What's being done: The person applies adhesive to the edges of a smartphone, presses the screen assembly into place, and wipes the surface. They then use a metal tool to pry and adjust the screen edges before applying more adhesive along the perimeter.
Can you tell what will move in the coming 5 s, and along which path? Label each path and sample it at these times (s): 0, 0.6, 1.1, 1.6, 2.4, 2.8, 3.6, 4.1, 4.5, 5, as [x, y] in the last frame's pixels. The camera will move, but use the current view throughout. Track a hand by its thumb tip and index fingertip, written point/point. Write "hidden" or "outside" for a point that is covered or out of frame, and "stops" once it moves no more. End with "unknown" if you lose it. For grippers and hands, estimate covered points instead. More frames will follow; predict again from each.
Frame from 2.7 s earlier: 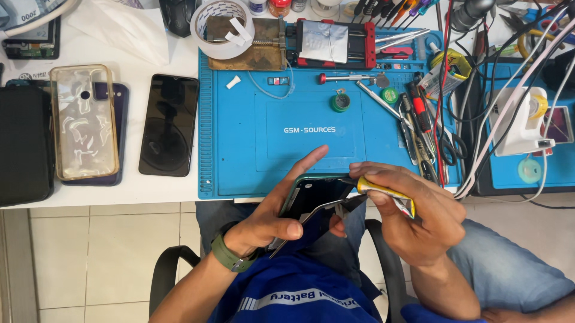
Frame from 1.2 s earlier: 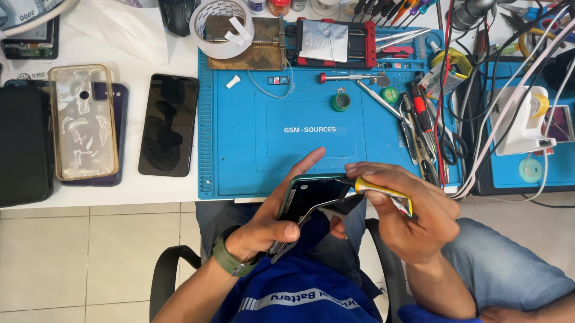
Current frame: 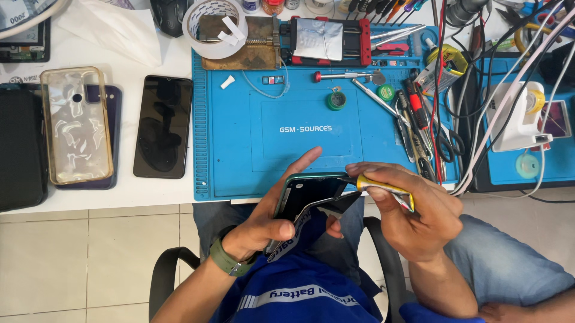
green smartphone with loose screen: [309, 212] [309, 213] [308, 214] [307, 214] [307, 215] [307, 215] [306, 216] [268, 215] [291, 225] [304, 235]
yellow adhesive tube: [385, 189] [384, 190] [389, 192] [392, 192] [392, 194] [393, 193] [395, 195] [399, 171] [377, 153] [379, 157]
left hand: [291, 233]/[319, 153] [293, 235]/[320, 154] [291, 235]/[319, 154] [288, 238]/[318, 155] [289, 239]/[319, 155] [290, 238]/[319, 155] [289, 240]/[319, 156] [225, 205]/[323, 160] [250, 241]/[325, 164] [273, 251]/[336, 176]
right hand: [374, 192]/[370, 179] [374, 194]/[369, 181] [378, 195]/[373, 181] [381, 193]/[375, 182] [382, 197]/[377, 183] [382, 196]/[378, 182] [384, 196]/[379, 184] [396, 177]/[392, 169] [380, 153]/[404, 131] [373, 200]/[345, 212]

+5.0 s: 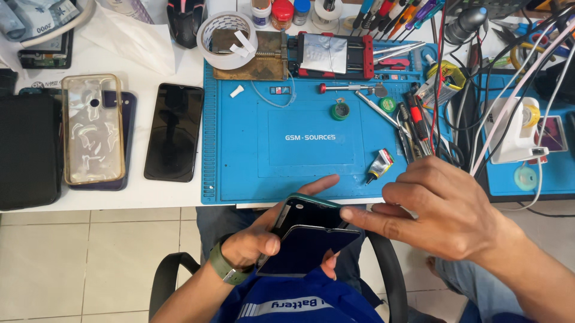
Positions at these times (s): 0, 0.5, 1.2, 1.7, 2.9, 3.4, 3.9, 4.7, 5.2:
green smartphone with loose screen: [308, 237] [302, 232] [301, 230] [294, 220] [317, 246] [320, 252] [319, 249] [324, 235] [355, 182]
left hand: [280, 249]/[340, 182] [271, 242]/[335, 180] [269, 234]/[334, 178] [259, 207]/[334, 173] [297, 243]/[354, 201] [305, 247]/[352, 247] [307, 245]/[353, 238] [305, 247]/[351, 186] [357, 195]/[364, 150]
right hand: [374, 205]/[348, 215] [359, 220]/[378, 214] [373, 211]/[344, 203] [370, 178]/[341, 181] [391, 201]/[344, 212] [347, 211]/[327, 209] [333, 201]/[341, 194] [470, 173]/[435, 179] [455, 194]/[454, 182]

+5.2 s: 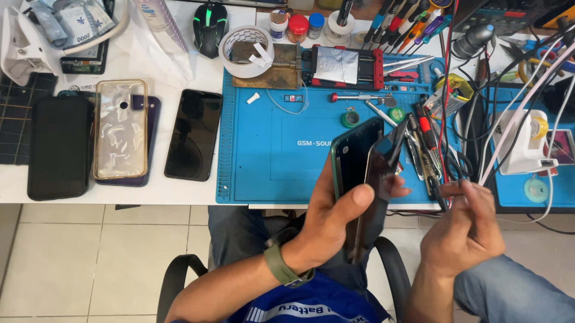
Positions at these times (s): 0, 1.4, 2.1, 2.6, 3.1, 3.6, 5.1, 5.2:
green smartphone with loose screen: [367, 184] [316, 168] [310, 170] [313, 167] [315, 167] [315, 173] stops
left hand: [369, 195]/[375, 154] [284, 202]/[285, 137] [276, 204]/[282, 135] [274, 202]/[281, 133] [275, 206]/[276, 144] [278, 207]/[280, 155] [280, 213]/[276, 157] [279, 214]/[276, 157]
right hand: [464, 201]/[463, 190] [348, 195]/[334, 151] [274, 223]/[273, 206] [294, 216]/[291, 199] [361, 205]/[361, 193] [386, 158]/[369, 158] [279, 155]/[281, 158] [281, 157]/[282, 159]

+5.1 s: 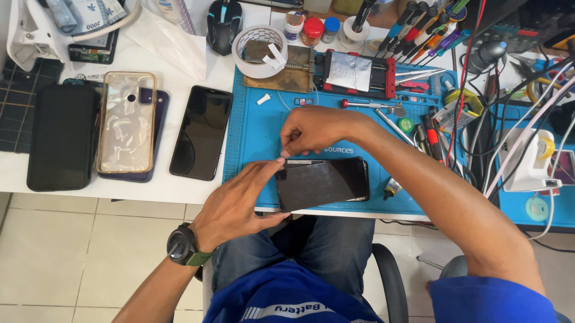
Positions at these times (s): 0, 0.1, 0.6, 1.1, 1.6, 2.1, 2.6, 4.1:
small white tube cap: [263, 99] [263, 99] [263, 99] [263, 99] [263, 99] [263, 99] [263, 99] [392, 129]
right hand: [287, 159]/[288, 163] [288, 161]/[289, 163] [311, 155]/[294, 167] [327, 157]/[314, 167] [323, 154]/[308, 171] [344, 151]/[325, 164] [397, 165]/[375, 174] [386, 139]/[395, 127]

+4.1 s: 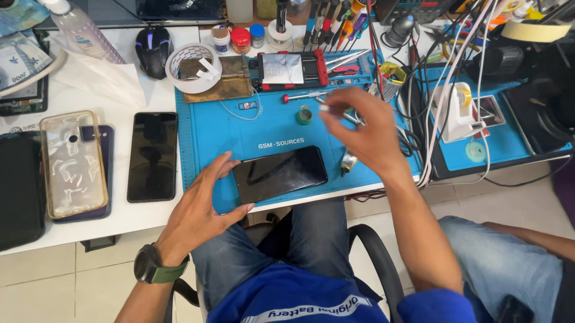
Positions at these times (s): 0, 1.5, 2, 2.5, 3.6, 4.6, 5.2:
small white tube cap: [324, 108] [344, 191] [343, 190] [343, 189] [336, 143] [345, 142] [345, 142]
left hand: [248, 214]/[230, 158] [250, 214]/[232, 158] [251, 214]/[233, 158] [251, 214]/[233, 158] [250, 213]/[233, 157] [250, 210]/[231, 154] [264, 199]/[210, 155]
right hand: [321, 118]/[324, 105] [342, 193]/[345, 197] [340, 192]/[344, 195] [340, 190]/[344, 194] [341, 150]/[336, 141] [293, 197]/[275, 156] [288, 203]/[278, 163]

